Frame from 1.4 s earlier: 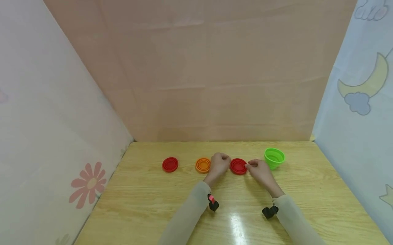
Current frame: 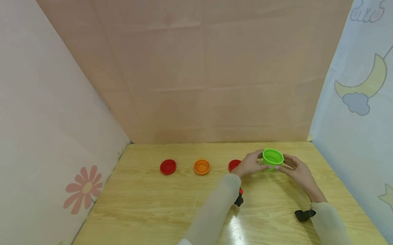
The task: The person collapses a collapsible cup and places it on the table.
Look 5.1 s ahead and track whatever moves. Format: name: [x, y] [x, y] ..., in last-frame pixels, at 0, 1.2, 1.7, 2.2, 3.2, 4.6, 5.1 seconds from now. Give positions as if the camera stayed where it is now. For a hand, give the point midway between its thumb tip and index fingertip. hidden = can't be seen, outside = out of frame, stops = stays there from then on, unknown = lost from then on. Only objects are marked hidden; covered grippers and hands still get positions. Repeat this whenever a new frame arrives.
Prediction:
green collapsible cup: [273, 159] [250, 164] [230, 177] [220, 185] [221, 192] [219, 187] [220, 187]
left hand: [275, 160] [252, 164] [230, 178] [220, 187] [216, 185] stops
right hand: [285, 162] [261, 167] [237, 181] [228, 189] [230, 189] [231, 184] [230, 185]

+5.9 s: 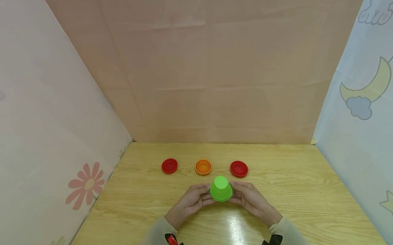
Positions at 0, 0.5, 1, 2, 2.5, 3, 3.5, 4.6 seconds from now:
green collapsible cup: [221, 189] [221, 194] [223, 198] [218, 197] [217, 195] [221, 192] stops
left hand: [216, 189] [221, 192] [223, 195] [217, 194] [216, 191] [219, 192] [217, 193] [222, 195]
right hand: [231, 186] [230, 194] [231, 198] [228, 196] [227, 195] [231, 191] [228, 191] [228, 194]

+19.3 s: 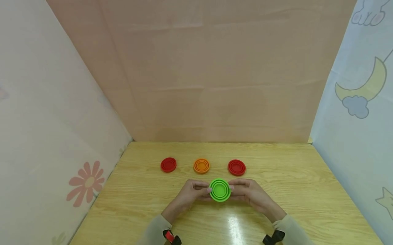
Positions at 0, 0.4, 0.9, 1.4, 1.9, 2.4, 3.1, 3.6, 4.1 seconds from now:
green collapsible cup: [220, 190] [220, 189] [219, 191] [219, 191] [226, 186] [243, 176] [263, 168] [269, 167] [270, 168]
left hand: [216, 191] [216, 191] [214, 192] [214, 191] [222, 184] [239, 175] [260, 168] [266, 169] unknown
right hand: [232, 189] [232, 191] [230, 192] [230, 192] [238, 187] [257, 177] [277, 167] [279, 166] [283, 168]

